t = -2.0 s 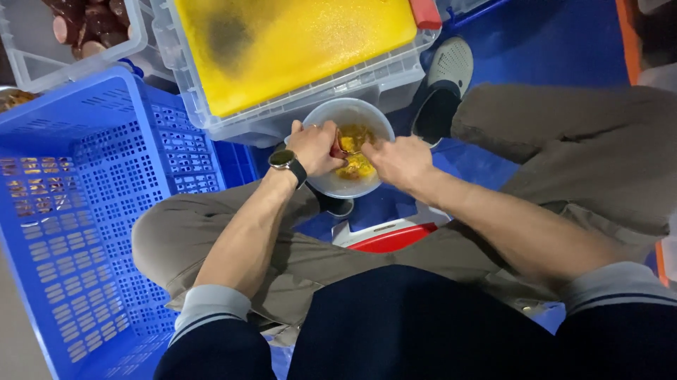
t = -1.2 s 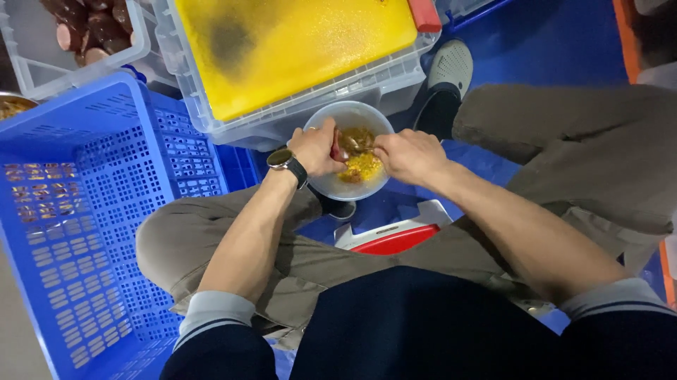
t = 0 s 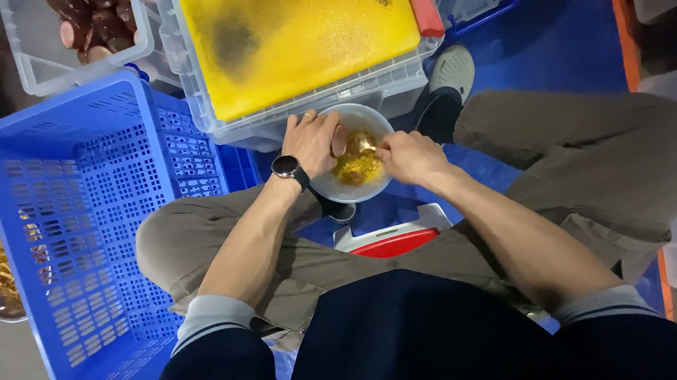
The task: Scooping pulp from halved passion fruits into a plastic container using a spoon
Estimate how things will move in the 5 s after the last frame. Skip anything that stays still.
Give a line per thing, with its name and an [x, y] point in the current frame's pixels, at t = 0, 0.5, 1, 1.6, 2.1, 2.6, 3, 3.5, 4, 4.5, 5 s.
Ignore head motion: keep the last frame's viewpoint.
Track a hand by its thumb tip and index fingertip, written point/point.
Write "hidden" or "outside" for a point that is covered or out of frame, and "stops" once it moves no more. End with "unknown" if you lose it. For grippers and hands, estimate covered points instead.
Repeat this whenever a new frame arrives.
metal spoon: [369, 146] [367, 149] [377, 148] [375, 157] [367, 154] [354, 144] [361, 141] [366, 144] [361, 136] [340, 155] [343, 151]
passion fruit half: [337, 140] [338, 142] [344, 144] [109, 12] hidden hidden hidden hidden hidden hidden hidden
passion fruit half: hidden hidden hidden outside outside outside outside outside [308, 129] [312, 155] [328, 152]
left hand: [330, 153]/[335, 129] [330, 153]/[334, 130] [336, 164]/[334, 130] [138, 36]/outside outside outside outside outside [318, 156]/[313, 117] [325, 162]/[318, 150] [347, 183]/[332, 142]
right hand: [381, 153]/[381, 157] [382, 153]/[383, 160] [391, 153]/[393, 160] [388, 169]/[393, 167] [376, 162]/[378, 164] [373, 156]/[374, 159] [377, 155]/[375, 157] [376, 157]/[380, 159] [376, 144]/[378, 152] [361, 159]/[361, 168] [354, 161]/[354, 166]

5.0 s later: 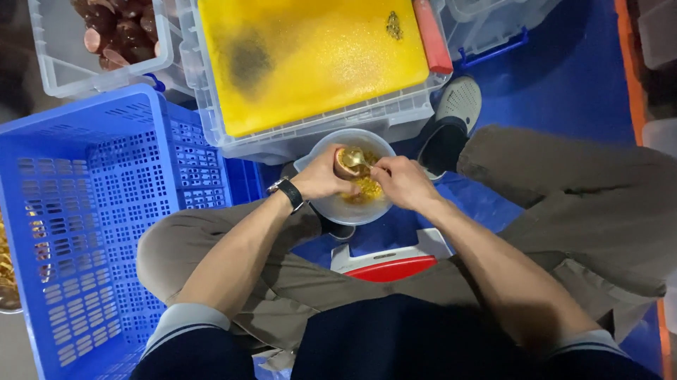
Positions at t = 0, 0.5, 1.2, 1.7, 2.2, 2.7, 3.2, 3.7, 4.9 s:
metal spoon: [362, 161] [357, 165] [362, 168] [361, 165] [362, 176] stops
left hand: [363, 193]/[350, 152] [347, 186]/[341, 151] [336, 178]/[336, 157] [343, 177]/[341, 149] [338, 176]/[340, 150] [334, 179]/[337, 160] [341, 189]/[331, 164] [344, 186]/[333, 167] [338, 182]/[338, 154]
right hand: [373, 172]/[371, 177] [377, 172]/[374, 180] [378, 173]/[377, 185] [377, 173]/[378, 181] [374, 178]/[374, 192] [375, 182]/[375, 184] [384, 180]/[385, 189] [379, 178]/[377, 181] [371, 181]/[372, 197]

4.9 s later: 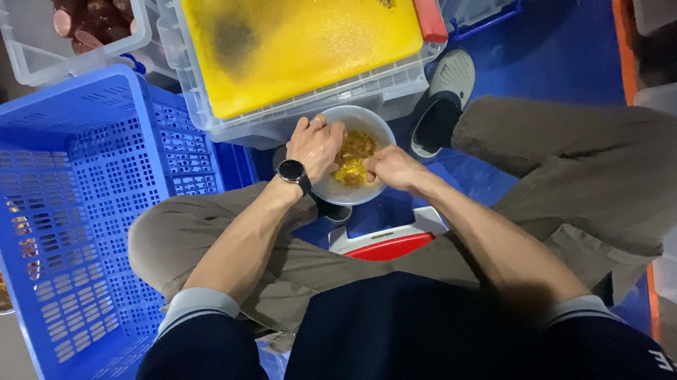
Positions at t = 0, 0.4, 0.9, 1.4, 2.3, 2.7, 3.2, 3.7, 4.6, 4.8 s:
passion fruit half: [340, 147] [338, 144] [338, 145] [341, 144] [344, 144] [338, 142] [337, 138] [340, 146] [294, 107] [141, 30]
left hand: [333, 168]/[332, 139] [335, 167]/[332, 138] [333, 162]/[335, 130] [334, 160]/[340, 133] [340, 141]/[339, 139] [340, 154]/[329, 133] [339, 157]/[330, 133] [337, 160]/[336, 134] [298, 130]/[284, 91] [155, 45]/[114, 13]
right hand: [367, 165]/[368, 182] [370, 162]/[371, 179] [367, 164]/[370, 182] [368, 158]/[370, 173] [374, 169]/[381, 172] [384, 158]/[387, 166] [378, 156]/[385, 170] [377, 153]/[387, 165] [380, 163]/[386, 167] [378, 175]/[385, 180]

